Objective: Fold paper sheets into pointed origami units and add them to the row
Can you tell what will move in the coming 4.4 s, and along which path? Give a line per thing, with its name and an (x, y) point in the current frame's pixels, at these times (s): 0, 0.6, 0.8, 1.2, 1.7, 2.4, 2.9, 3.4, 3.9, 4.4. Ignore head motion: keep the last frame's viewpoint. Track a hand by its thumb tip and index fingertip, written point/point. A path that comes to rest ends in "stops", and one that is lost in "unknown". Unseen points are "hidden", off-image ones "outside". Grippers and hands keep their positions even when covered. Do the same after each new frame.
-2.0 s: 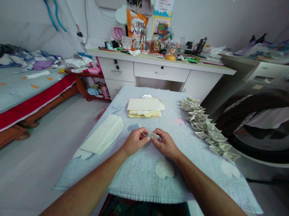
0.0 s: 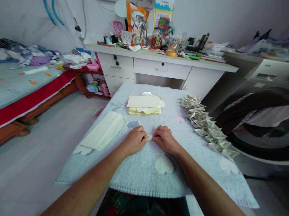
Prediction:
left hand: (146, 139)/(146, 142) (147, 137)/(144, 141) (147, 138)/(144, 141) (146, 138)/(144, 137) (146, 139)/(146, 136) (149, 140)/(151, 136) (149, 135)/(148, 135) (152, 139)/(150, 136) (152, 137)/(150, 138) (153, 138)/(150, 139)

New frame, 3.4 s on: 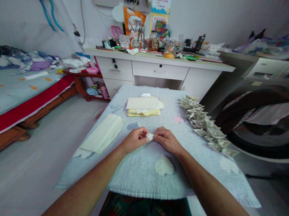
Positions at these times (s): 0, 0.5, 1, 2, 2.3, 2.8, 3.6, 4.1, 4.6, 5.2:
small folded cream paper: (150, 137) (149, 140) (149, 141) (148, 134) (149, 135) (147, 136) (146, 133) (146, 136) (146, 137) (150, 132)
left hand: (151, 140)/(150, 137) (152, 138)/(149, 139) (152, 140)/(149, 141) (150, 135)/(148, 136) (150, 135)/(148, 135) (148, 131)/(147, 133) (151, 137)/(147, 136) (146, 131)/(146, 135) (147, 132)/(147, 135) (150, 137)/(150, 134)
right hand: (153, 136)/(155, 142) (150, 138)/(152, 142) (152, 136)/(155, 144) (149, 141)/(152, 144) (149, 142)/(154, 145) (148, 141)/(153, 146) (149, 139)/(153, 146) (148, 141)/(154, 146) (147, 140)/(149, 142) (151, 134)/(153, 138)

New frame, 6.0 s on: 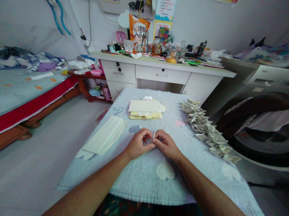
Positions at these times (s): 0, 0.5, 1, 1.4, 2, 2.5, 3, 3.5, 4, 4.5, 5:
left hand: (155, 144)/(151, 140) (154, 145)/(151, 138) (152, 144)/(150, 137) (151, 142)/(150, 136) (150, 135)/(149, 133) (151, 138)/(148, 130) (153, 142)/(151, 139) (154, 144)/(150, 142) (154, 145)/(150, 143) (154, 141)/(153, 138) (147, 135)/(149, 136)
right hand: (152, 140)/(155, 143) (153, 140)/(155, 143) (152, 140)/(155, 143) (153, 140)/(155, 137) (155, 141)/(150, 137) (155, 140)/(153, 129) (152, 138)/(154, 140) (152, 139)/(154, 141) (153, 139)/(155, 142) (154, 138)/(154, 141) (155, 143)/(154, 138)

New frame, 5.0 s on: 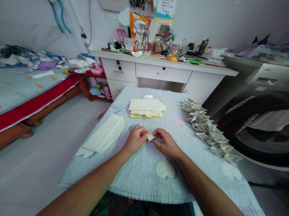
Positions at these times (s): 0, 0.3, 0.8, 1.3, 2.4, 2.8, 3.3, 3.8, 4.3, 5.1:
left hand: (148, 134)/(149, 134) (149, 141)/(152, 139) (150, 142)/(151, 143) (149, 141)/(149, 144) (149, 139)/(148, 141) (144, 140)/(147, 139) (147, 139)/(147, 141) (147, 139)/(147, 141) stops
right hand: (155, 142)/(154, 137) (156, 141)/(153, 138) (155, 143)/(152, 140) (153, 142)/(151, 143) (153, 139)/(153, 141) (151, 138)/(151, 140) (151, 138)/(151, 140) (151, 137)/(152, 139) (152, 137)/(153, 139) (154, 137)/(155, 139)

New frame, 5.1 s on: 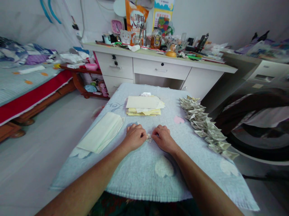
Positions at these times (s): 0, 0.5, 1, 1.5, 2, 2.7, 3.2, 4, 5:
left hand: (147, 136)/(144, 139) (147, 136)/(144, 139) (147, 136)/(144, 139) (146, 137)/(144, 138) (145, 137)/(144, 137) (149, 138)/(149, 135) (148, 137)/(148, 134) (149, 138)/(151, 135) (150, 136)/(149, 137)

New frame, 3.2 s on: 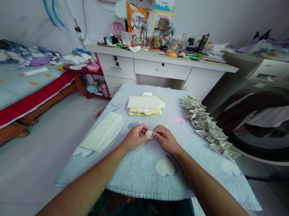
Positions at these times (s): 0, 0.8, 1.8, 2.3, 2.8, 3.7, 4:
right hand: (152, 133)/(153, 138) (153, 134)/(155, 140) (151, 135)/(153, 142) (149, 136)/(152, 140) (148, 139)/(153, 140) (152, 136)/(154, 136) (154, 137)/(154, 136)

